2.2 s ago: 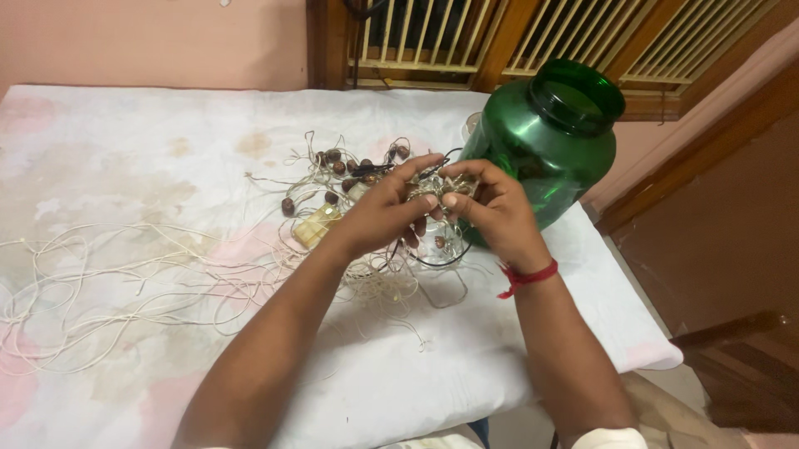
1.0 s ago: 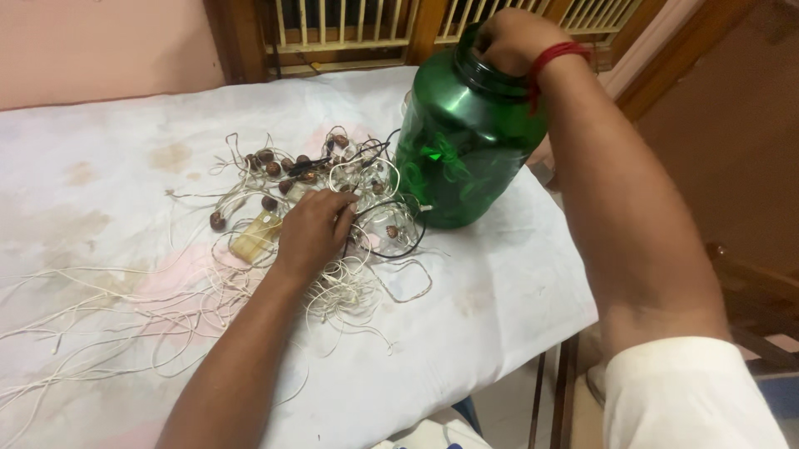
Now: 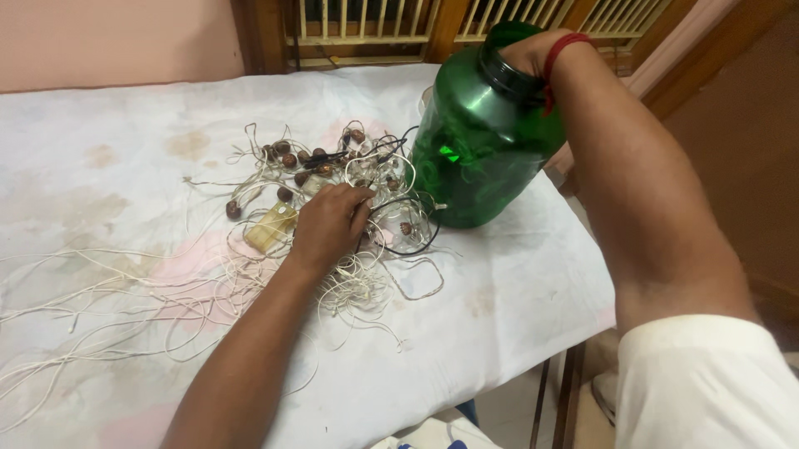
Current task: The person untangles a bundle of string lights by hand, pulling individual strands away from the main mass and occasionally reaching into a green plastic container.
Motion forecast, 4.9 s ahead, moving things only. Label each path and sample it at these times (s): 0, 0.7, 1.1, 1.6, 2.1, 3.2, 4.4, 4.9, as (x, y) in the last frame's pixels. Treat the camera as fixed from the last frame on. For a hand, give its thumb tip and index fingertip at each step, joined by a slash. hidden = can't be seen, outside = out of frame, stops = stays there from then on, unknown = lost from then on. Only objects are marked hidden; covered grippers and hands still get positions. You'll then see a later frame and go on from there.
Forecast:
loose bundle of white wire: (353, 287) (353, 287) (352, 286) (191, 63) hidden (126, 301) (116, 322) (116, 322)
black cable: (404, 227) (404, 227) (404, 227) (404, 227) (404, 227) (404, 227) (375, 249) (372, 198)
left hand: (369, 204)/(371, 195) (342, 167)/(347, 162) (342, 283)/(348, 256) (187, 66)/(183, 63) (67, 164)/(26, 110) (88, 238)/(38, 187) (323, 273)/(325, 265) (311, 249)/(307, 234)
right hand: (506, 92)/(499, 94) (529, 25)/(537, 24) (386, 200)/(380, 189) (373, 223)/(372, 197) (374, 222)/(378, 188) (376, 230)/(376, 197) (393, 219)/(387, 218) unknown

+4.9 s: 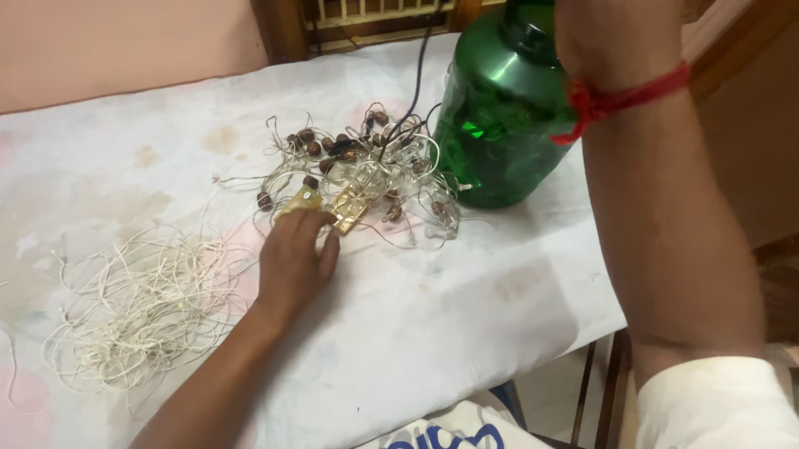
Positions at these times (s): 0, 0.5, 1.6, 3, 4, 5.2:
black cable: (380, 179) (357, 92) hidden (390, 158) (369, 120) (335, 120)
left hand: (334, 232)/(328, 218) (377, 144)/(373, 141) (377, 152)/(375, 135) (372, 157)/(395, 162) (372, 127)/(378, 104) (338, 129)/(332, 87)

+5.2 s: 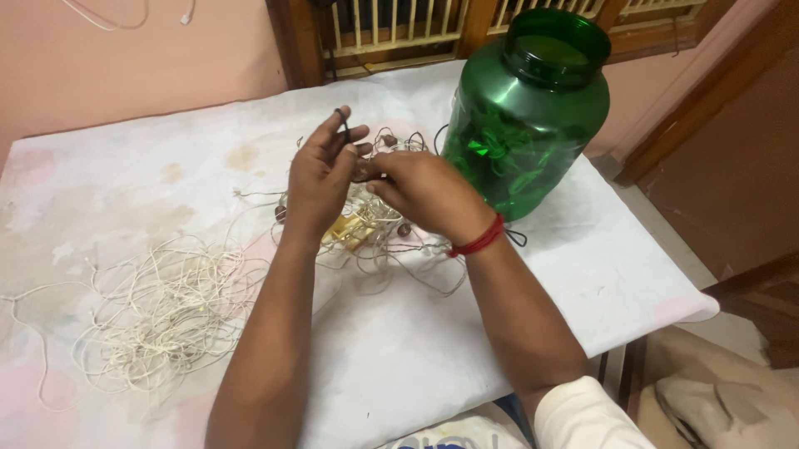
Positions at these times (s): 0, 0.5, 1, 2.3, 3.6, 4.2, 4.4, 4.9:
black cable: (348, 140) (384, 164) (395, 171) (344, 142) (376, 143) (317, 138) (339, 126) (329, 139)
left hand: (351, 149)/(346, 110) (375, 169)/(391, 141) (387, 172)/(404, 155) (348, 155)/(343, 100) (355, 154)/(360, 155) (223, 131)/(240, 132) (233, 133)/(244, 134) (316, 148)/(326, 155)
right hand: (371, 185)/(366, 174) (396, 157)/(386, 143) (393, 141)/(390, 126) (355, 193)/(354, 184) (400, 150)/(401, 136) (417, 164)/(417, 150) (475, 105)/(472, 105) (416, 78)/(448, 17)

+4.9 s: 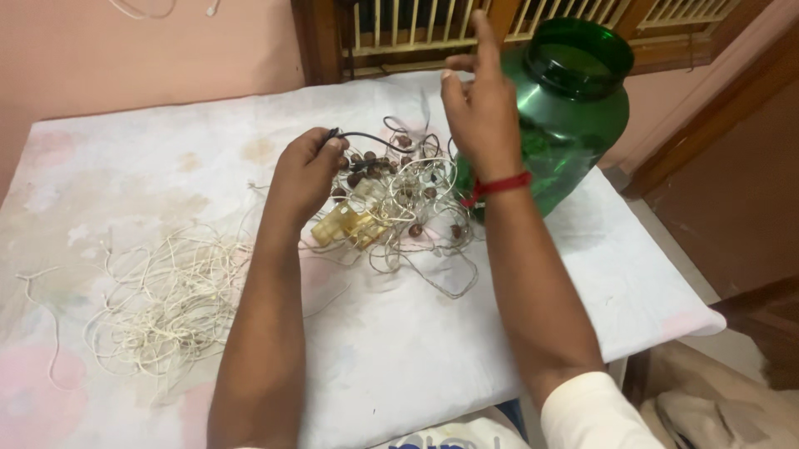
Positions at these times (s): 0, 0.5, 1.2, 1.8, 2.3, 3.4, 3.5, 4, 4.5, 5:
black cable: (350, 135) (366, 145) (376, 140) (387, 133) (387, 143) (381, 159) (380, 163) (404, 172) (379, 152) (383, 163)
left hand: (337, 143)/(345, 150) (361, 146)/(372, 157) (367, 135)/(375, 121) (397, 164)/(370, 108) (393, 156)/(384, 143) (367, 169)/(361, 168) (371, 176)/(368, 173) (400, 187)/(392, 187) (376, 156)/(363, 154) (381, 172)/(377, 170)
right hand: (439, 80)/(475, 22) (370, 157)/(357, 127) (382, 131)/(376, 144) (396, 124)/(389, 132) (395, 133)/(392, 143) (385, 181)/(385, 172) (387, 177)/(387, 169) (406, 154)/(403, 167) (382, 173)/(383, 180) (386, 172)/(390, 163)

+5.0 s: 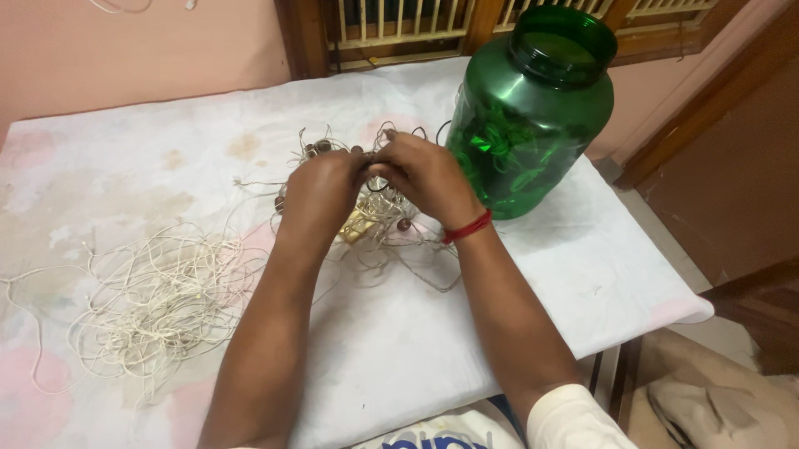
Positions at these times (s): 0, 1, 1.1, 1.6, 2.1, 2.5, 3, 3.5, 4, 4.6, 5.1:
black cable: (370, 160) (344, 131) (348, 135) (393, 182) (354, 123) (344, 133) (376, 172) (355, 119) (340, 137) (392, 155) (339, 130)
left hand: (369, 169)/(364, 166) (345, 136)/(336, 129) (348, 140)/(341, 133) (385, 185)/(384, 174) (347, 134)/(342, 123) (342, 141)/(328, 131) (361, 178)/(359, 169) (340, 127)/(337, 117) (334, 141)/(333, 131) (362, 163)/(371, 150) (332, 138)/(329, 124)
right hand: (373, 169)/(377, 160) (359, 175)/(355, 161) (360, 171)/(360, 157) (391, 143)/(390, 148) (365, 164)/(360, 161) (356, 165)/(354, 151) (382, 150)/(367, 138) (368, 169)/(360, 160) (353, 155)/(351, 145) (381, 153)/(377, 149) (355, 169)/(356, 162)

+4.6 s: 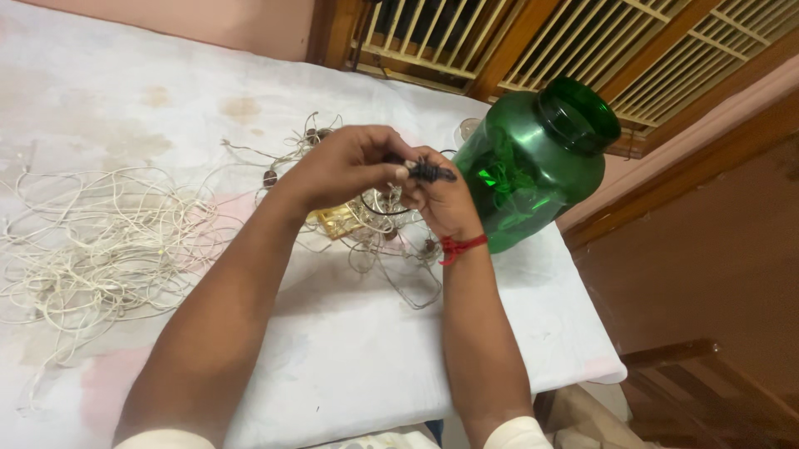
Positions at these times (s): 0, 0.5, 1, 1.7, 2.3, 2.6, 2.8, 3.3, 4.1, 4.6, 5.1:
black cable: (424, 172) (386, 135) (418, 183) (392, 130) (421, 186) (425, 183) (412, 148) (406, 173) (425, 145) (417, 155) (411, 147)
left hand: (403, 171)/(412, 162) (376, 139)/(377, 125) (399, 187)/(401, 176) (380, 137)/(377, 127) (401, 186)/(408, 176) (403, 178)/(412, 168) (393, 152)/(396, 142) (396, 174)/(400, 164) (426, 154)/(428, 148) (408, 143)/(418, 148) (420, 146)/(427, 139)
right hand: (410, 167)/(406, 162) (390, 175)/(391, 168) (423, 155)/(420, 155) (385, 186)/(382, 181) (427, 157)/(423, 155) (414, 169)/(406, 174) (396, 176)/(387, 181) (403, 182)/(412, 179) (443, 145)/(440, 148) (436, 157)/(432, 156) (423, 155)/(420, 155)

